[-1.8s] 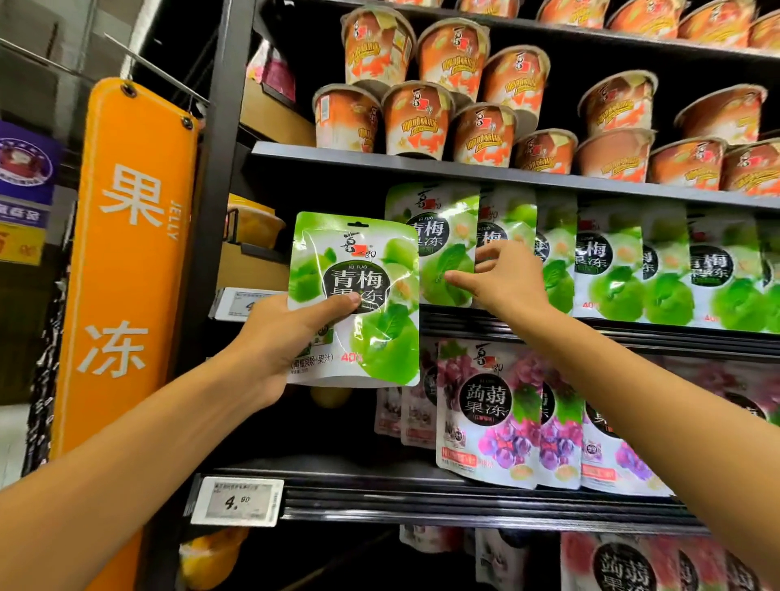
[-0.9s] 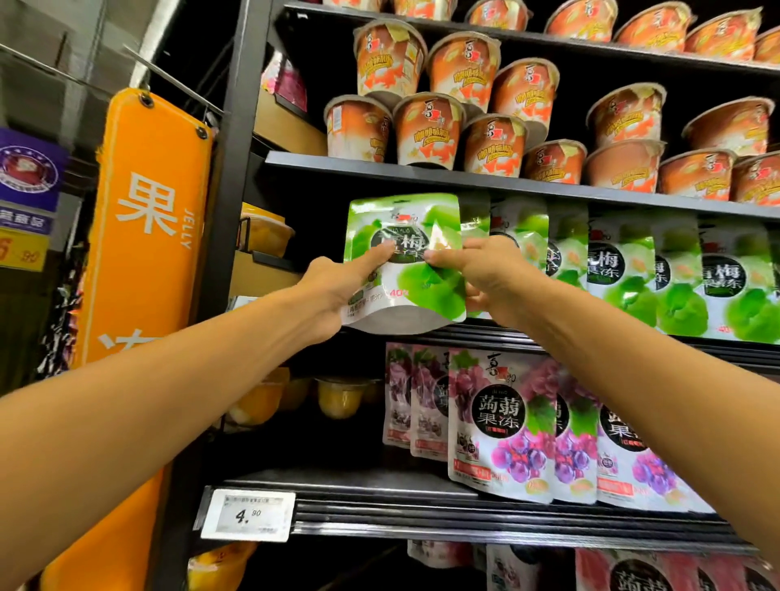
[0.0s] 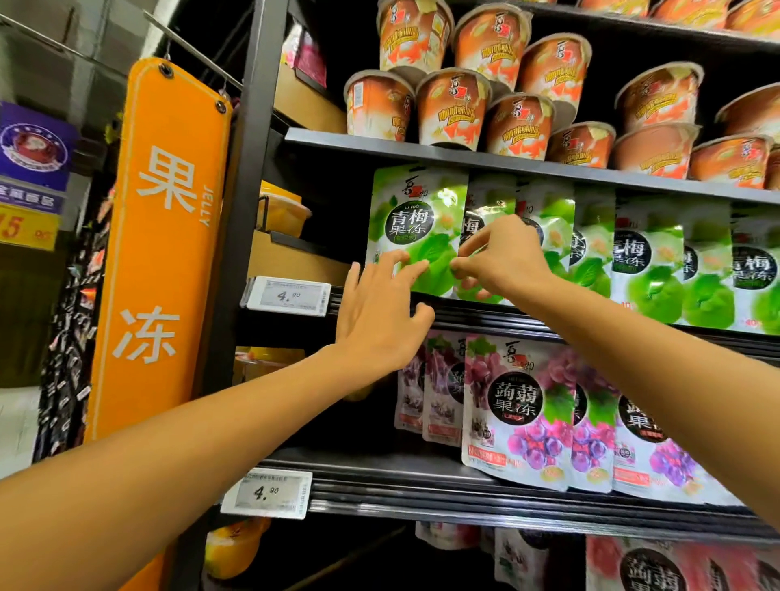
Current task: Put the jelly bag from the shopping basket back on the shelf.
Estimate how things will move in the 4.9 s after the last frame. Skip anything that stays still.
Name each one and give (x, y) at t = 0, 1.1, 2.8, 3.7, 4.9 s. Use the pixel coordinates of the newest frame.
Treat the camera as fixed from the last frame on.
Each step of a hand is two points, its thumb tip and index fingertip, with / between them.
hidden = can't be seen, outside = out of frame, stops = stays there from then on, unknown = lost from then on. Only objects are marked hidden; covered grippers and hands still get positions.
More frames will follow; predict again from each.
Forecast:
green plum jelly bag: (414, 229) (415, 253) stops
left hand: (425, 295)/(425, 252) (458, 419)/(478, 416) unknown
right hand: (453, 265)/(459, 266) (515, 406)/(516, 401) unknown

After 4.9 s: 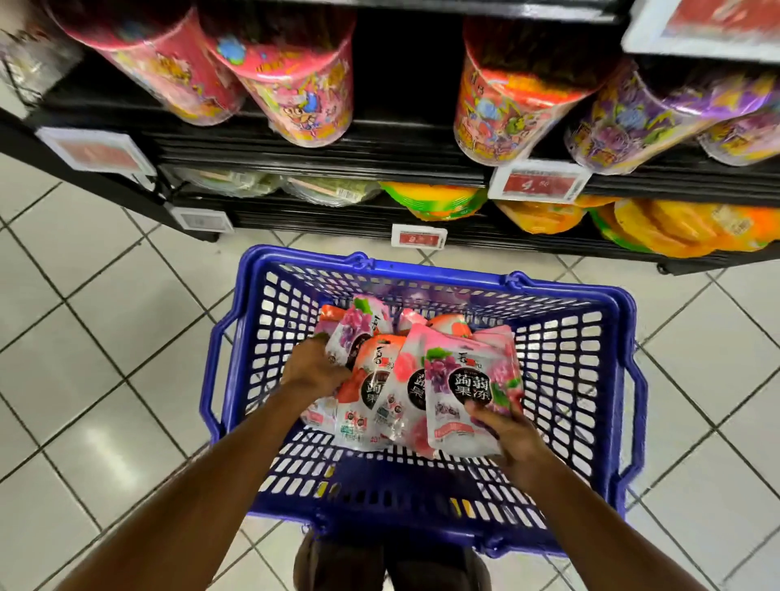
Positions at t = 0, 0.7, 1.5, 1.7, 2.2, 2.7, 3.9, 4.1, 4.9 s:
purple grape jelly bag: (466, 392) (607, 455) hidden hidden hidden hidden hidden hidden hidden
purple grape jelly bag: (352, 339) (311, 391) hidden hidden hidden hidden hidden hidden hidden
left hand: (355, 371)/(341, 353) (317, 473)/(315, 379) unknown
right hand: (463, 410)/(471, 394) outside/(596, 459) unknown

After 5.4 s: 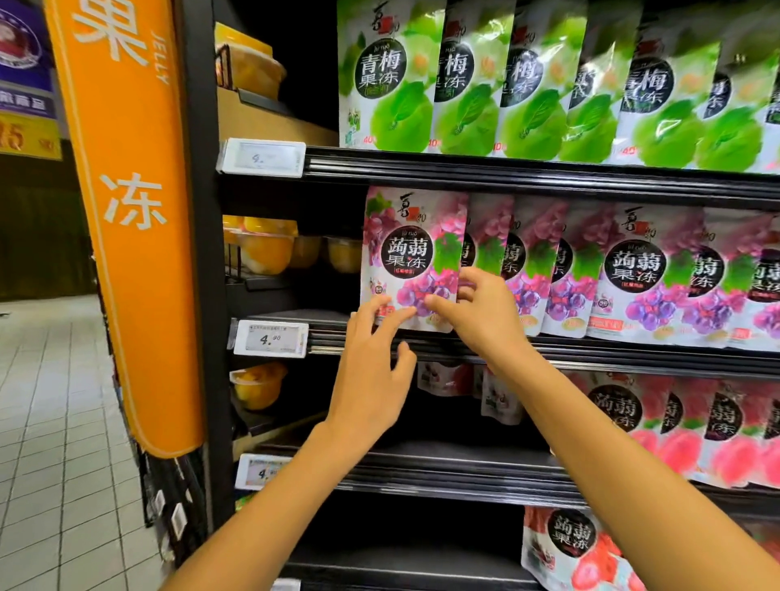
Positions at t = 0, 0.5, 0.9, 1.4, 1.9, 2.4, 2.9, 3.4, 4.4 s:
left hand: (405, 340)/(415, 307) (394, 339)/(401, 308) (401, 340)/(400, 309) (427, 498)/(441, 485) outside outside outside outside outside
right hand: (427, 296)/(436, 286) (444, 304)/(444, 293) (449, 306)/(455, 295) (485, 476)/(486, 466) outside outside outside outside outside

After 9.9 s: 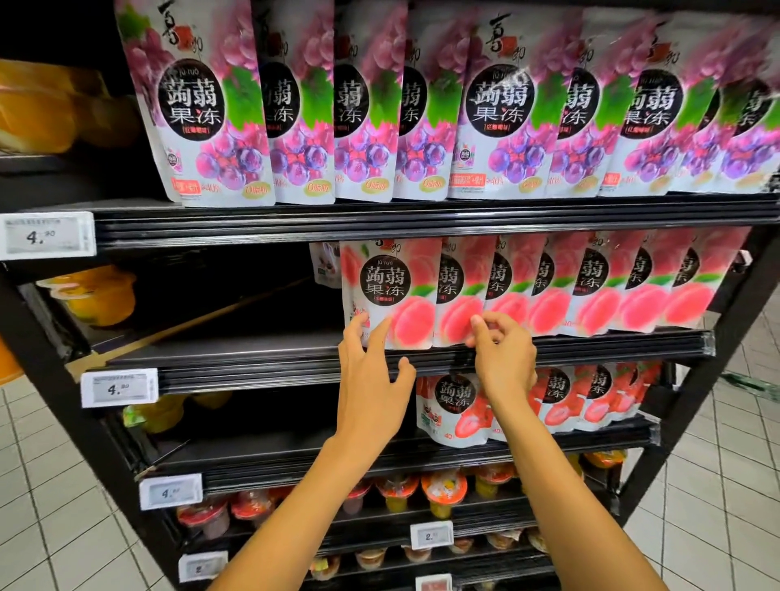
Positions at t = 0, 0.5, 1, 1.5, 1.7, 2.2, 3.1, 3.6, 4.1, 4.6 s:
red strawberry jelly bag: hidden outside outside outside outside outside (372, 562) (347, 499) (321, 493) (336, 495)
red strawberry jelly bag: hidden hidden hidden outside outside outside (480, 556) (461, 476) (414, 416) (411, 409)
left hand: (406, 355)/(394, 314) (396, 415)/(399, 396) outside outside outside outside outside/(365, 569) (361, 535)/(343, 504) (332, 526)/(316, 503) (345, 532)/(332, 507)
right hand: (482, 311)/(477, 316) (468, 387)/(469, 392) outside outside outside outside outside (447, 514)/(468, 518) (406, 432)/(419, 433) (403, 442)/(418, 424)

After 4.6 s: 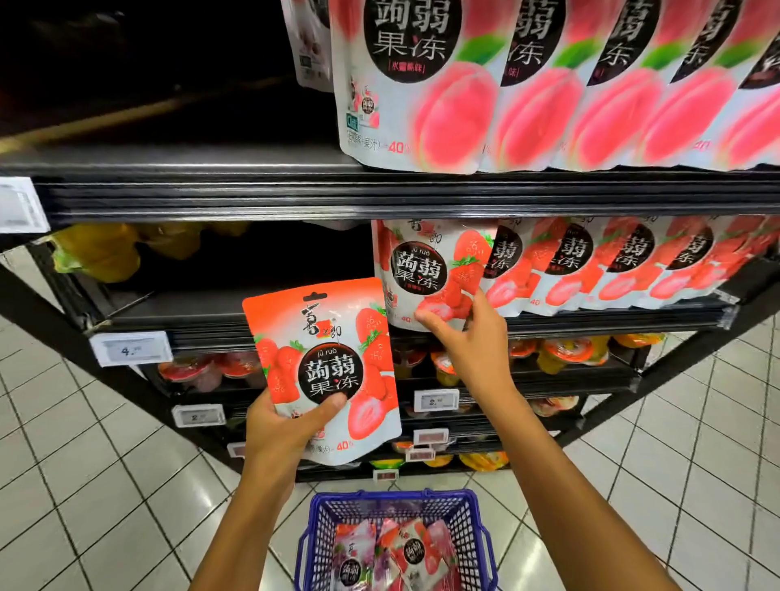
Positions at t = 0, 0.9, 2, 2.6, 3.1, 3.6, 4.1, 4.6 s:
red strawberry jelly bag: (325, 370) (336, 371) (351, 263) (363, 273) (363, 272) (372, 270) (365, 245) hidden
red strawberry jelly bag: (429, 271) (416, 260) (440, 260) (440, 260) (440, 260) (440, 260) (440, 260) hidden
left hand: (340, 407)/(325, 379) (351, 405)/(333, 376) (344, 313)/(326, 273) (355, 324)/(344, 275) (371, 309)/(333, 263) (383, 317)/(346, 266) (371, 455)/(372, 426) outside/(362, 580)
right hand: (417, 311)/(438, 289) (438, 300)/(456, 287) (360, 277)/(369, 260) (397, 298)/(403, 285) (456, 281)/(459, 284) (477, 287)/(483, 293) (440, 455)/(442, 455) (439, 576)/(437, 572)

